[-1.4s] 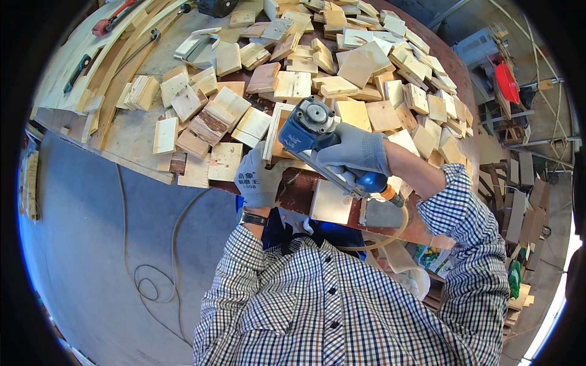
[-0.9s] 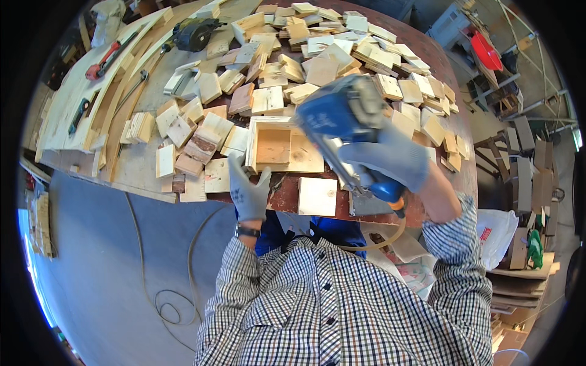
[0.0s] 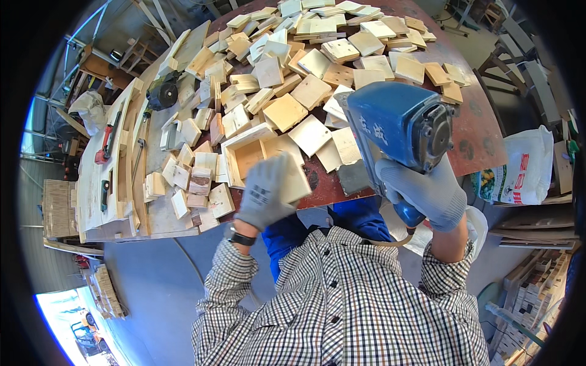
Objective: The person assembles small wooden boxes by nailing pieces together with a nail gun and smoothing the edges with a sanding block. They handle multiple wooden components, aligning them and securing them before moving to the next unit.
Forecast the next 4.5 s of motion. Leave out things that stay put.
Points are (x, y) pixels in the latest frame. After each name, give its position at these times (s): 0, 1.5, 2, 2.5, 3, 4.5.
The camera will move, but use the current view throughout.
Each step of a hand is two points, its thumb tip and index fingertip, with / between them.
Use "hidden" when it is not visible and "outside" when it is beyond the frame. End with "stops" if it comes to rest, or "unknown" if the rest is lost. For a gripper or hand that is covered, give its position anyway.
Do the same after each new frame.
blue pneumatic nail gun: (398, 137) (364, 136) (356, 133) (358, 133) (359, 137) (263, 133)
pale square wood piece with a small knot: (289, 180) (315, 195) stops
brown square wood piece: (300, 183) (251, 159) (251, 159) (247, 159) (246, 160) (250, 162)
left hand: (292, 197)/(282, 152) (265, 177)/(250, 162) (262, 177)/(248, 163) (257, 179)/(242, 163) (254, 179)/(241, 165) (269, 181)/(252, 173)
right hand: (375, 168)/(379, 156) (353, 167)/(354, 158) (345, 168)/(346, 156) (341, 175)/(343, 156) (340, 177)/(342, 160) (263, 157)/(272, 154)

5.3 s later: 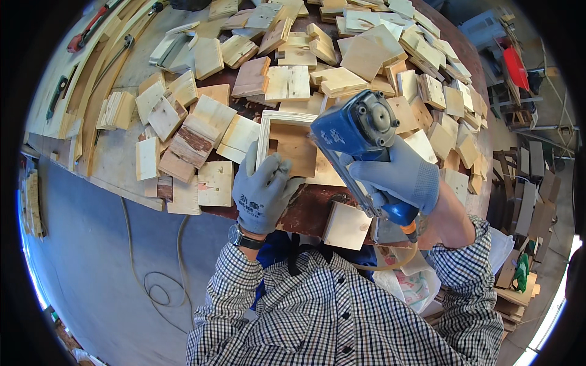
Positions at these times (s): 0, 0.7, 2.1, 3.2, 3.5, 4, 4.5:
blue pneumatic nail gun: (359, 145) (351, 150) (439, 212) (462, 234) (463, 233) (462, 230) (459, 226)
pale square wood piece with a small knot: (347, 226) (347, 226) (347, 226) (303, 200) (298, 153) (291, 146) (313, 200)
light tan square wood piece: hidden hidden hidden (322, 209) (320, 162) (311, 155) (298, 150)
left hand: (298, 181)/(288, 164) (297, 174)/(283, 156) (287, 171)/(254, 145) (318, 238)/(301, 154) (298, 178)/(301, 114) (276, 162)/(294, 112) (305, 209)/(312, 165)
right hand: (352, 172)/(350, 163) (343, 177)/(346, 181) (421, 240)/(420, 236) (441, 257)/(443, 244) (444, 259)/(442, 242) (446, 254)/(440, 238) (442, 250)/(438, 238)

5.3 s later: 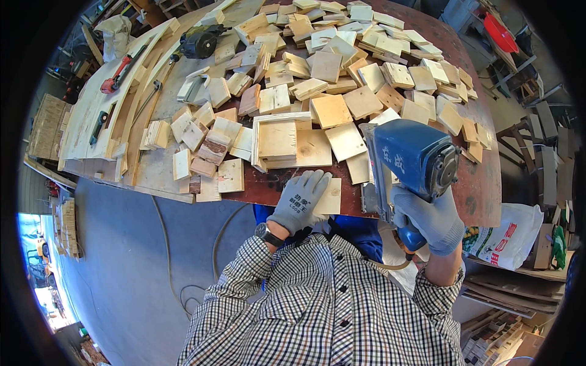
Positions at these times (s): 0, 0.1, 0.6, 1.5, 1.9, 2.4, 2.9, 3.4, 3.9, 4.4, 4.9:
blue pneumatic nail gun: (410, 169) (412, 169) (413, 168) (317, 123) (324, 124) (323, 124) (295, 141) (297, 145) (350, 147) (419, 176) (414, 170)
pale square wood piece with a small knot: (326, 196) (327, 196) (323, 197) (323, 197) (323, 197) (323, 197) (323, 197) (323, 197) (323, 197) (321, 197) (278, 135)
left hand: (327, 213)/(327, 174) (327, 213)/(327, 174) (306, 184)/(292, 153) (293, 165)/(283, 143) (294, 167)/(283, 144) (294, 167)/(282, 143) (295, 164)/(251, 134) (298, 164)/(254, 135) (284, 167)/(253, 144) (321, 218)/(329, 192) (279, 157)/(282, 127)
right hand: (394, 194)/(397, 188) (395, 195)/(395, 185) (396, 194)/(397, 187) (311, 138)/(323, 144) (318, 141)/(322, 135) (319, 142)/(325, 145) (293, 161)/(301, 162) (293, 167)/(305, 164) (339, 179)/(345, 173) (397, 207)/(399, 192) (392, 199)/(395, 185)

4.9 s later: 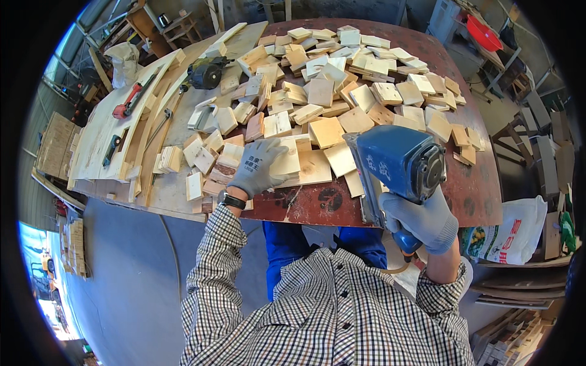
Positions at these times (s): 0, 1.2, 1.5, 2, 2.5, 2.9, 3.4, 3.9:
blue pneumatic nail gun: (398, 172) (342, 158) (352, 152) (333, 144) (338, 136) (322, 139) (347, 140) (326, 135)
left hand: (284, 178)/(285, 150) (296, 179)/(273, 157) (296, 181)/(267, 150) (291, 178)/(275, 155) (289, 179)/(274, 155) (292, 179)/(277, 158) (282, 180)/(267, 158) (287, 182)/(271, 158)
right hand: (381, 199)/(383, 188) (335, 176)/(339, 175) (342, 171)/(346, 169) (324, 164)/(331, 168) (329, 159)/(337, 164) (318, 158)/(325, 163) (339, 161)/(344, 167) (320, 158)/(326, 163)

